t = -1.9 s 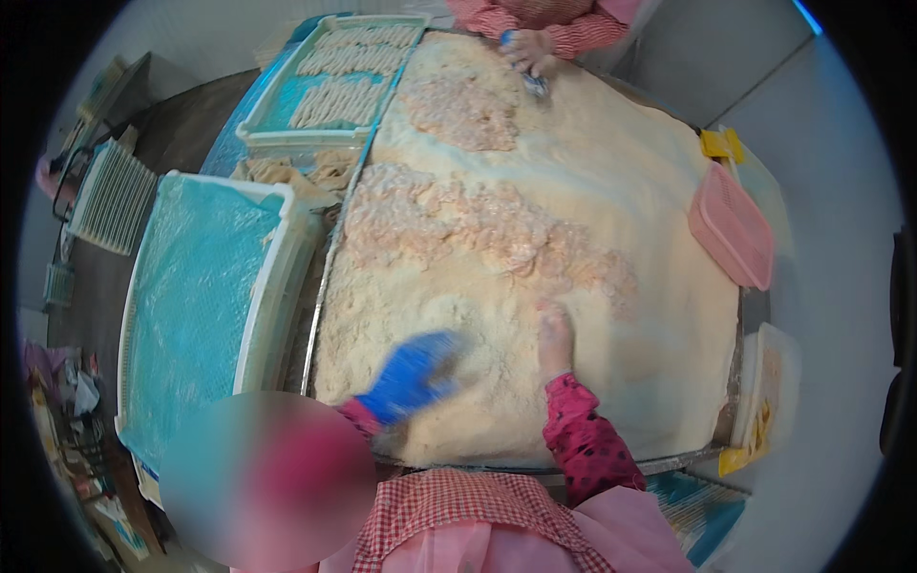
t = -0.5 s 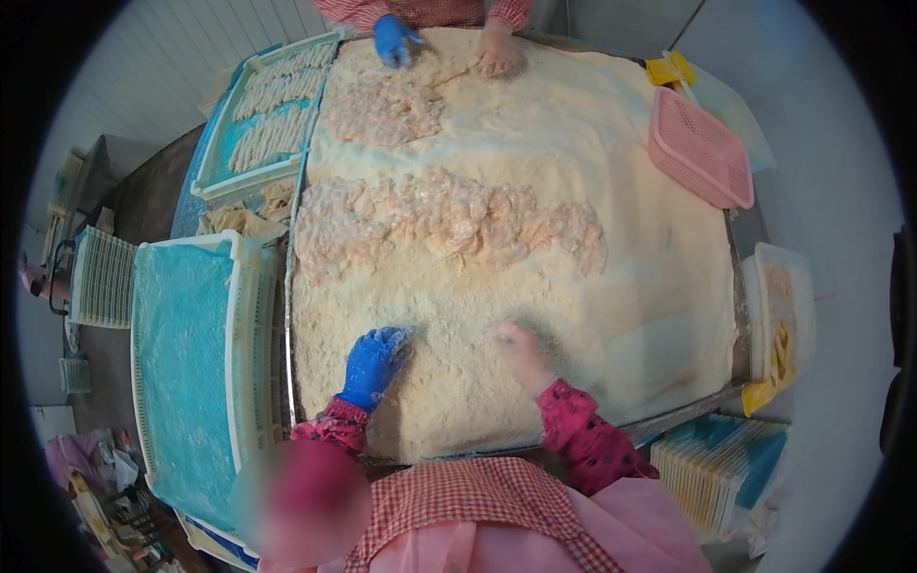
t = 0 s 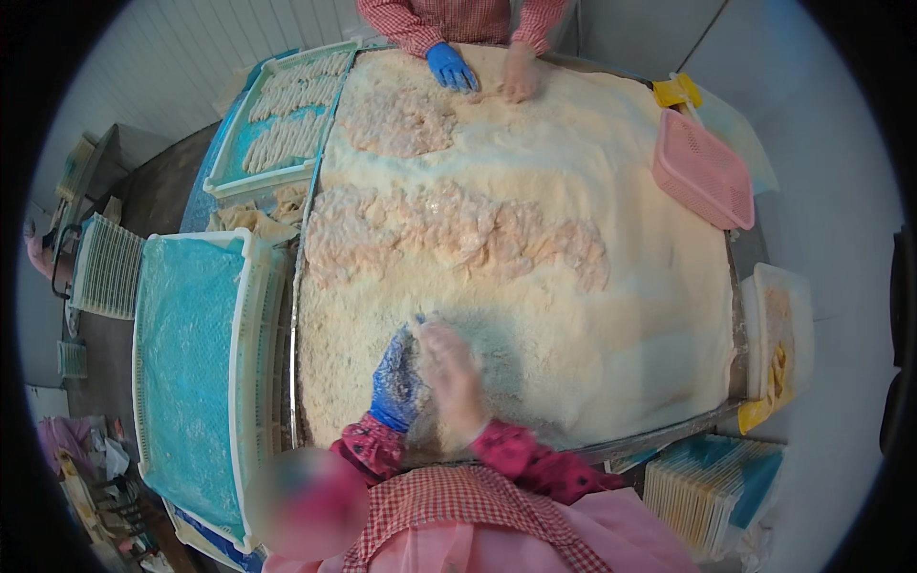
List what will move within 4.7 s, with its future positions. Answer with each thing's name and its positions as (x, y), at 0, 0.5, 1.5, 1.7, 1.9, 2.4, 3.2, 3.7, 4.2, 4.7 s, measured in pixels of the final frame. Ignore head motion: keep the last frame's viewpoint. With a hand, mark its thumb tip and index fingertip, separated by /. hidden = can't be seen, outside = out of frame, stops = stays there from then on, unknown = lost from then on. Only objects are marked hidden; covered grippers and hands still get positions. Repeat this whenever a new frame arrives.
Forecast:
flour-coated meat strip: (426, 370) (421, 366) hidden hidden hidden hidden hidden hidden (258, 284) (258, 284)
flour-coated meat strip: hidden hidden (511, 269) (502, 323) (502, 329) (519, 321) (428, 376) (400, 357) (216, 502) hidden
left hand: (399, 358)/(405, 330) (406, 373)/(399, 337) (359, 351)/(356, 335) (335, 365)/(346, 356) (361, 358)/(383, 355) (367, 362)/(390, 358) (432, 401)/(422, 337) (382, 358)/(402, 323) (190, 482)/(212, 459) (239, 449)/(235, 435)
right hand: (428, 360)/(421, 336) (400, 385)/(388, 342) (497, 290)/(495, 274) (506, 338)/(501, 322) (498, 349)/(496, 321) (517, 334)/(511, 314) (431, 427)/(439, 346) (415, 375)/(425, 310) (497, 254)/(506, 244) (486, 284)/(487, 282)

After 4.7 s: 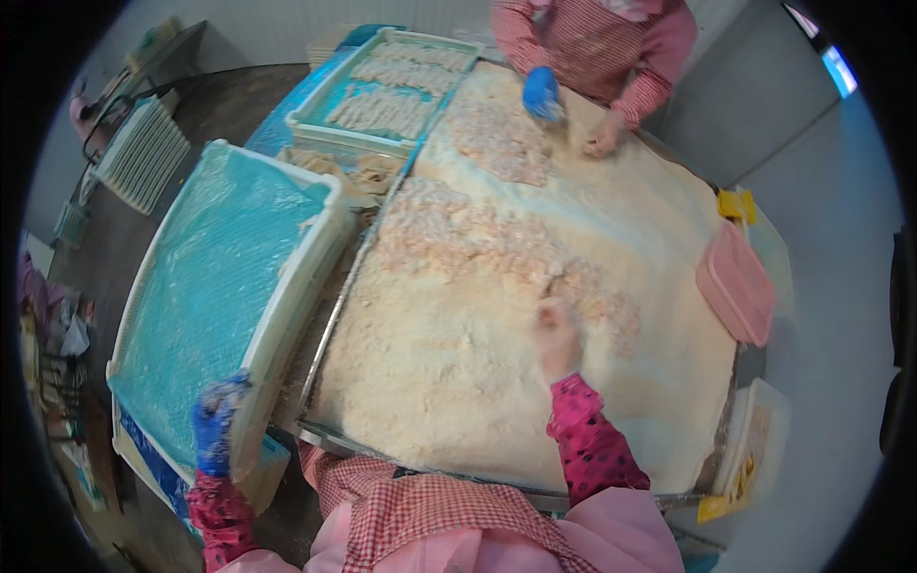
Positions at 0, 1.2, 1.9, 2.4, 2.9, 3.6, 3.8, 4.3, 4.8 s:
flour-coated meat strip: (550, 304) (509, 349) (376, 324) hidden hidden hidden hidden hidden hidden
flour-coated meat strip: hidden hidden (577, 297) (566, 293) (573, 350) (484, 368) (471, 338) (455, 392) (264, 316)
left hand: (237, 401)/(237, 384) (464, 361)/(472, 349) (330, 306)/(357, 288) (239, 329)/(246, 310) (473, 385)/(485, 345) (448, 368)/(447, 332) (436, 337)/(438, 325) (431, 375)/(456, 363) (228, 309)/(247, 289)
right hand: (533, 326)/(535, 325) (523, 365)/(536, 345) (561, 299)/(573, 292) (543, 312)/(547, 312) (553, 351)/(564, 348) (515, 351)/(527, 333) (507, 353)/(524, 332) (442, 391)/(461, 338) (515, 364)/(513, 356)

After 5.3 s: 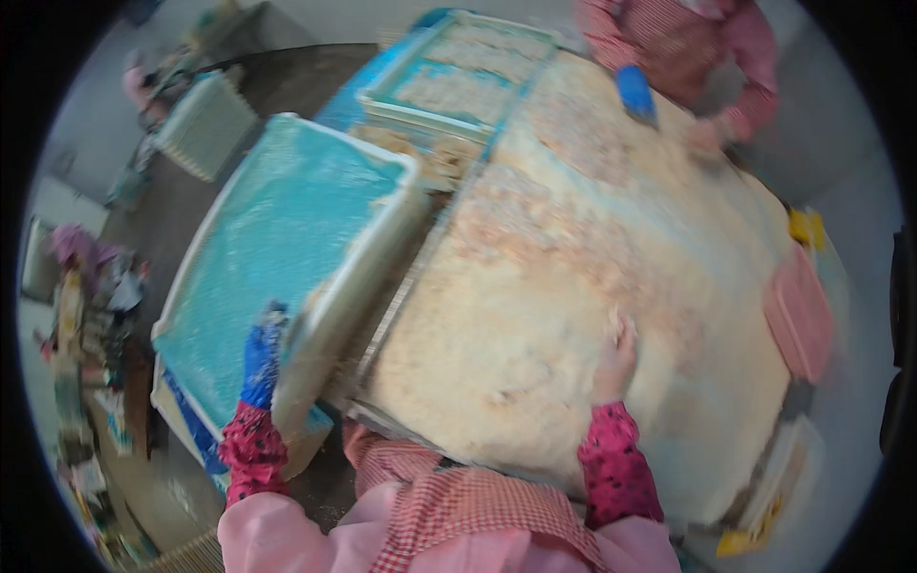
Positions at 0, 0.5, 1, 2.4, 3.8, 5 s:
flour-coated meat strip: (618, 324) (558, 359) (536, 366) (545, 380) (362, 224) (362, 224)
flour-coated meat strip: hidden hidden hidden hidden (647, 344) (536, 386)
left hand: (280, 317)/(281, 300) (520, 367)/(522, 342) (486, 368)/(491, 339) (525, 369)/(539, 335) (592, 381)/(598, 356) (526, 377)/(535, 353)
right hand: (602, 335)/(611, 316) (565, 366)/(572, 343) (553, 376)/(555, 364) (513, 401)/(525, 340) (632, 343)/(637, 341) (542, 363)/(555, 334)

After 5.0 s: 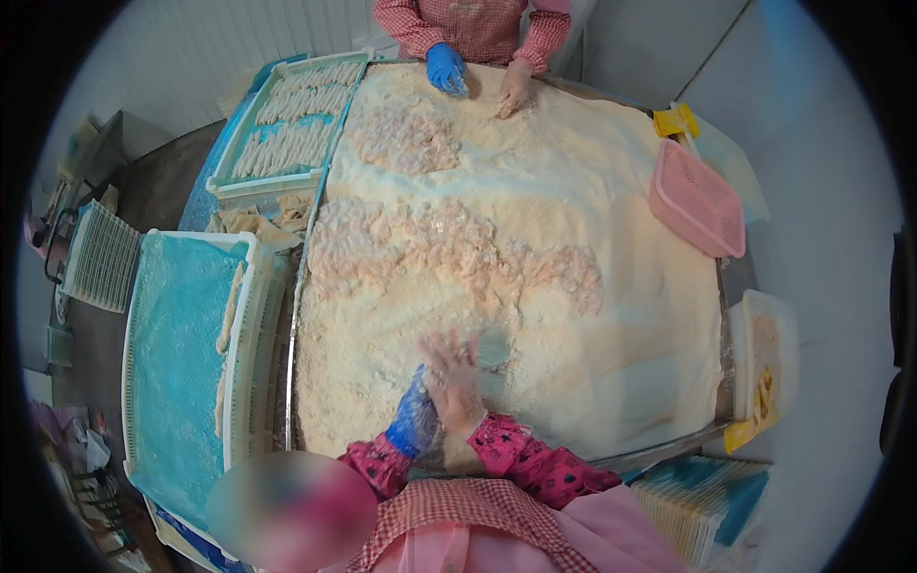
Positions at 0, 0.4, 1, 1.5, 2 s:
flour-coated meat strip: (438, 384) (414, 386) (212, 390) stops
flour-coated meat strip: hidden hidden (548, 295) (486, 349) (440, 350)
left hand: (431, 379)/(434, 354) (392, 366)/(414, 355) (193, 395)/(193, 381) (452, 382)/(452, 358) (385, 358)/(399, 345)
right hand: (436, 361)/(437, 329) (462, 384)/(461, 357) (533, 306)/(546, 286) (499, 366)/(500, 339) (486, 352)/(486, 332)

